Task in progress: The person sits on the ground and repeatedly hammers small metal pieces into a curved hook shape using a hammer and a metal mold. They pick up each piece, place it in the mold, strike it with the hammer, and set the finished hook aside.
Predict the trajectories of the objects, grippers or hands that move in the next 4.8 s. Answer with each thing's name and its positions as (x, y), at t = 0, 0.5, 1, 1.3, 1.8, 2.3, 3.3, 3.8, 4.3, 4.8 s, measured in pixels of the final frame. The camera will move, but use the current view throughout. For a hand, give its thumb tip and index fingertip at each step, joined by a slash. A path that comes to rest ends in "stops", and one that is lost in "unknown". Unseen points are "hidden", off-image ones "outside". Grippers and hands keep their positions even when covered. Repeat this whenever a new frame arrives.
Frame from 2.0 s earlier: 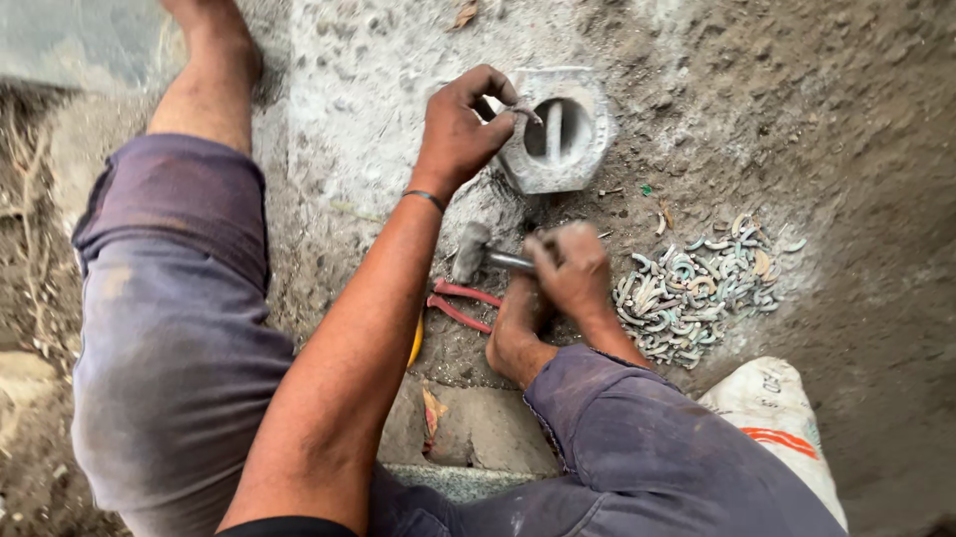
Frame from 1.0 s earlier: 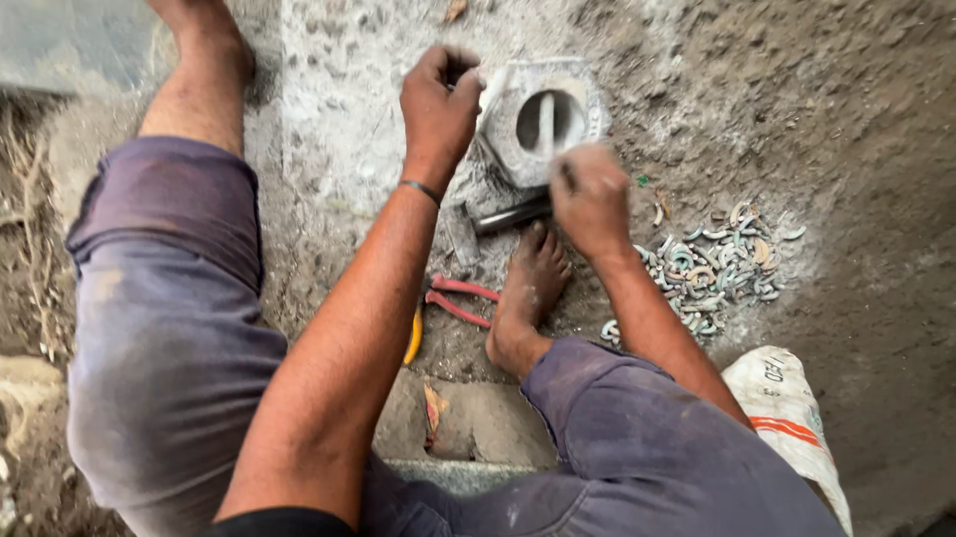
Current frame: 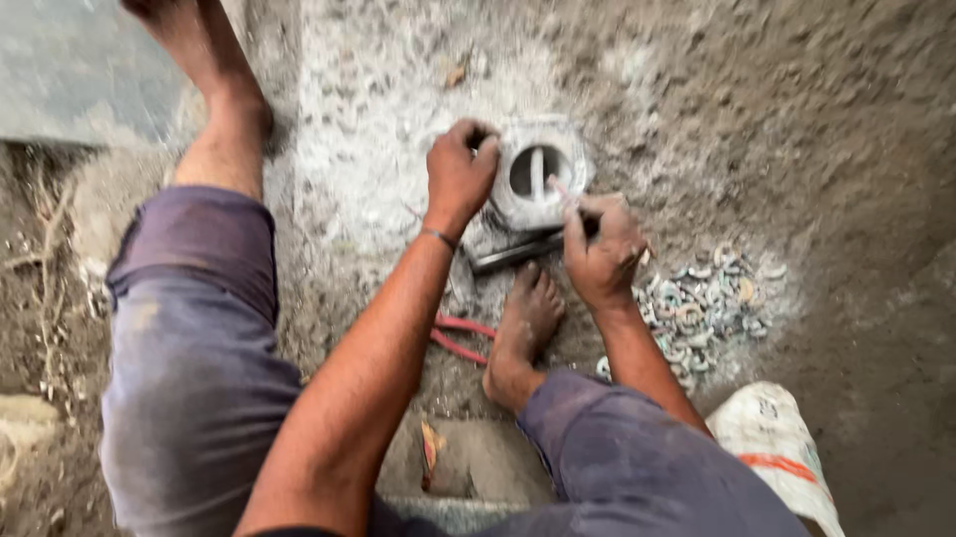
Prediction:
steel hammer: (496, 258) (496, 258) (496, 258) (496, 258) (496, 258) (496, 258) (498, 279) (574, 187) (571, 178) (578, 175)
small pinkish metal wire piece: (560, 188) (558, 198) (561, 209) (558, 203) (551, 193) (550, 200) (507, 150) stops
left hand: (487, 147)/(485, 143) (561, 204)/(564, 192) (555, 209)/(561, 177) (478, 138)/(475, 132) (496, 151)/(493, 147) (549, 200)/(552, 201) (493, 160)/(491, 151) (495, 159)/(491, 155) stops
right hand: (561, 212)/(567, 217) (564, 210)/(573, 209) (566, 204)/(575, 200) (557, 222)/(562, 219) (547, 227)/(561, 224) (556, 216)/(569, 212) (514, 300)/(526, 288) (567, 215)/(578, 231) (569, 205)/(573, 223) (579, 207)/(576, 220)

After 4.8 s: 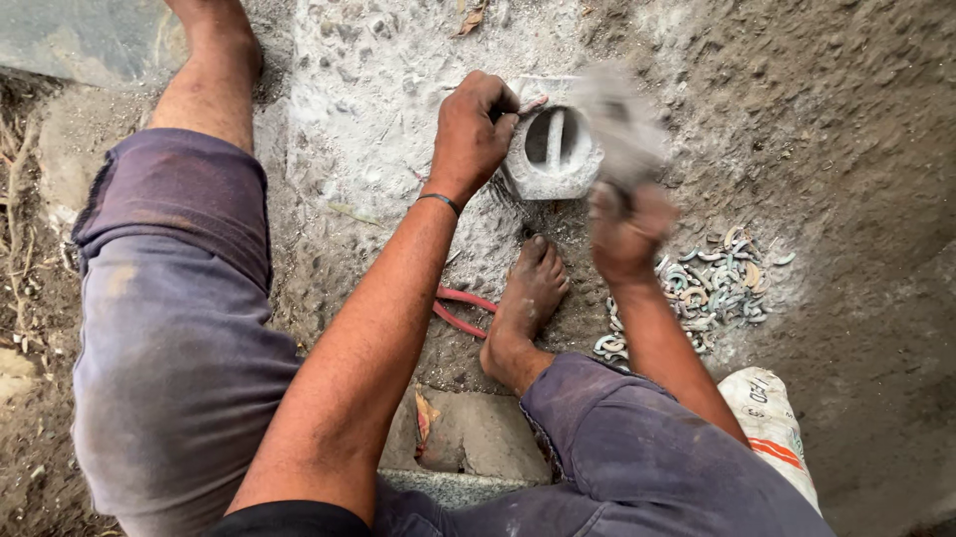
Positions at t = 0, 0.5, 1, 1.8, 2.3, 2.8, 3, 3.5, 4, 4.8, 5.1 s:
steel hammer: (621, 146) (592, 143) (653, 131) (622, 117) (633, 102) (585, 115) (638, 107) (596, 115) (594, 122) (563, 117) (608, 124)
small pinkish metal wire piece: (532, 104) (532, 106) (537, 97) (536, 93) (541, 79) (534, 94) (535, 98) (537, 92) (535, 99) (523, 96) (537, 95)
right hand: (605, 178)/(596, 191) (582, 185)/(589, 198) (635, 186)/(626, 175) (607, 175)/(612, 185) (614, 162)/(616, 167) (586, 158)/(591, 182) (620, 171)/(613, 180) (588, 171)/(595, 187) (583, 179)/(589, 193) (555, 155)/(574, 182) (592, 183)/(595, 200)

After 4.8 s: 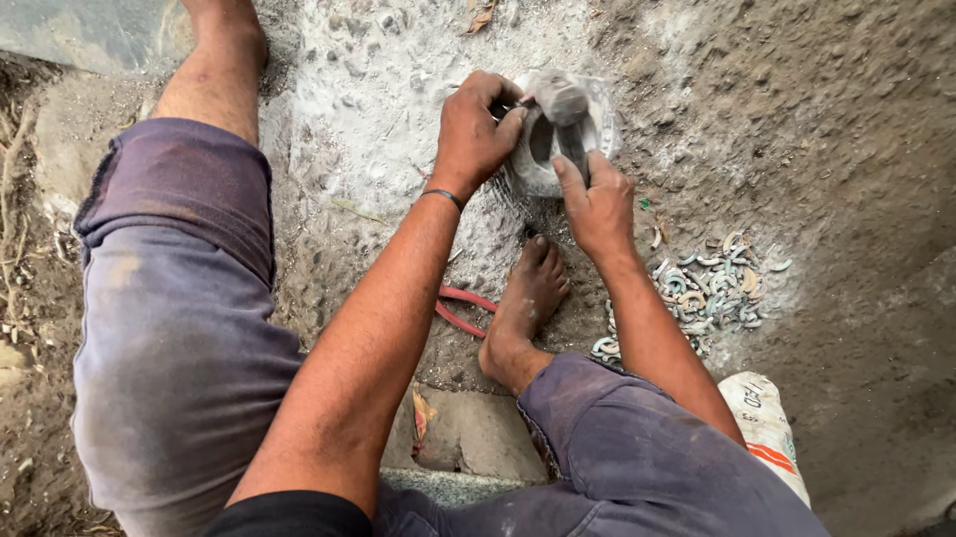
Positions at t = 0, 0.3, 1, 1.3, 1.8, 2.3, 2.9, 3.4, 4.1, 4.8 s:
steel hammer: (565, 122) (611, 131) (562, 121) (562, 136) (610, 139) (500, 270) (494, 257) stops
small pinkish metal wire piece: (524, 101) (538, 100) (520, 110) (524, 107) (534, 91) (542, 84) (563, 143) (547, 138) hidden hidden
left hand: (520, 111)/(512, 103) (518, 117)/(506, 110) (516, 110)/(505, 103) (514, 111)/(504, 107) (517, 106)/(505, 102) (527, 95)/(523, 88) (516, 111)/(503, 86) (598, 47)/(571, 23) (596, 51)/(576, 6) (585, 80)/(571, 40)
right hand: (555, 160)/(573, 187) (593, 188)/(594, 205) (562, 160)/(567, 191) (556, 169)/(577, 189) (598, 191)/(594, 208) (519, 284)/(540, 276) (559, 156)/(566, 134) (550, 146)/(555, 152) (567, 162)/(579, 152) (588, 160)/(593, 162)

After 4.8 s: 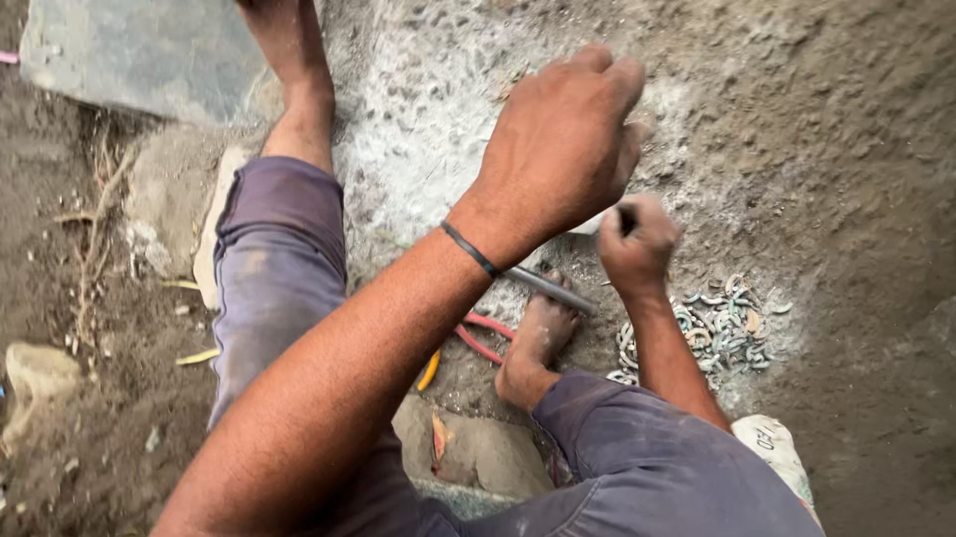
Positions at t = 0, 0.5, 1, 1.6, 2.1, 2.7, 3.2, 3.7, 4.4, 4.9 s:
small pinkish metal wire piece: hidden hidden (632, 184) (651, 183) (620, 203) (619, 198) (617, 194) (639, 161) (600, 197) (629, 188)
left hand: (630, 115)/(622, 82) (622, 128)/(620, 98) (614, 183)/(613, 186) (640, 169)/(633, 134) (640, 109)/(621, 87) (642, 123)/(624, 97) (640, 129)/(628, 107) (646, 167)/(638, 158) (616, 128)/(619, 46) (622, 138)/(615, 99)
right hand: (611, 196)/(616, 198) (618, 201)/(623, 201) (622, 191)/(645, 185) (652, 196)/(664, 193) (614, 205)/(621, 213) (609, 207)/(616, 209) (616, 198)/(623, 208) (627, 188)/(645, 187) (602, 204)/(614, 203) (623, 198)/(627, 203)

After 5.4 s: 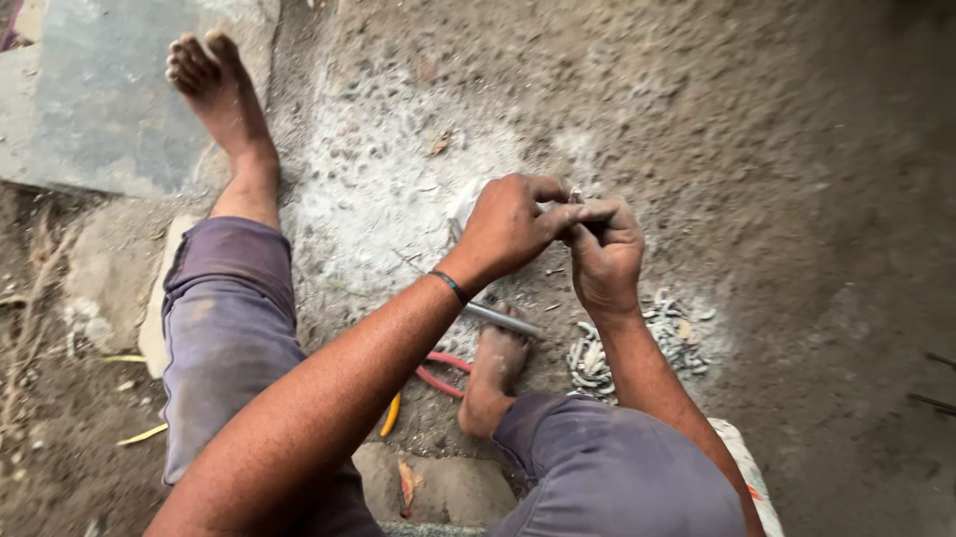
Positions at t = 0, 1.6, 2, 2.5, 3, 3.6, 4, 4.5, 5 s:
small pinkish metal wire piece: (577, 204) hidden (527, 93) (525, 84) (519, 74) (484, 67) (461, 62) (542, 102) (542, 136)
red-handled pliers: (439, 370) (435, 360) (519, 277) (507, 248) (503, 249) (448, 329) (478, 324) (513, 277) (437, 301)
left hand: (582, 210)/(569, 196) (526, 44)/(539, 74) (508, 62)/(539, 85) (526, 76)/(542, 95) (531, 80)/(539, 100) (453, 53)/(466, 57) (445, 39)/(478, 79) (537, 102)/(553, 128) (434, 39)/(449, 64)
right hand: (573, 220)/(582, 217) (443, 359)/(451, 361) (511, 321)/(490, 282) (499, 268)/(490, 256) (497, 272)/(484, 259) (460, 349)/(432, 377) (465, 356)/(456, 364) (502, 311)/(491, 298) (446, 333)/(428, 339)

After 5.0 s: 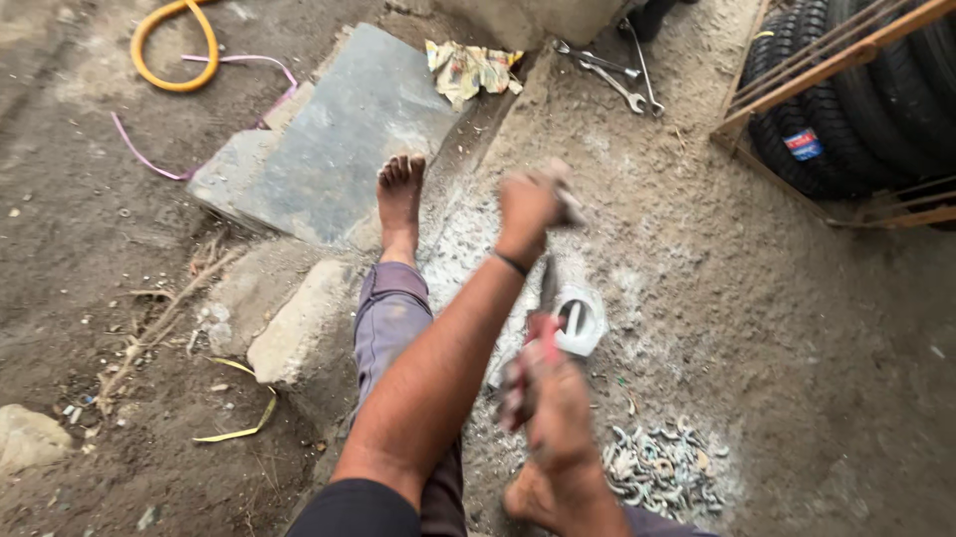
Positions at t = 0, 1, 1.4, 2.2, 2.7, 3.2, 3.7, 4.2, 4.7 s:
small pinkish metal wire piece: (632, 230) (618, 268) (619, 278) (583, 312) (571, 322) (637, 296) (699, 321) hidden hidden
red-handled pliers: (541, 331) (489, 417) (489, 417) (489, 417) (489, 417) (489, 417) (489, 417) (489, 417) hidden
white sack with orange stripe: hidden hidden (734, 515) (734, 515) (734, 515) (734, 515) (734, 515) (734, 515) outside
left hand: (554, 167)/(559, 183) (622, 283)/(633, 276) (599, 251)/(606, 223) (621, 241)/(617, 215) (605, 240)/(601, 227) (627, 298)/(627, 292) (607, 282)/(612, 250) (551, 274)/(549, 257) (559, 292)/(553, 272)
right hand: (544, 356)/(524, 363) (609, 326)/(627, 321) (620, 287)/(627, 291) (578, 321)/(584, 322) (580, 328)/(589, 329) (632, 306)/(636, 305) (709, 326)/(709, 319) outside outside

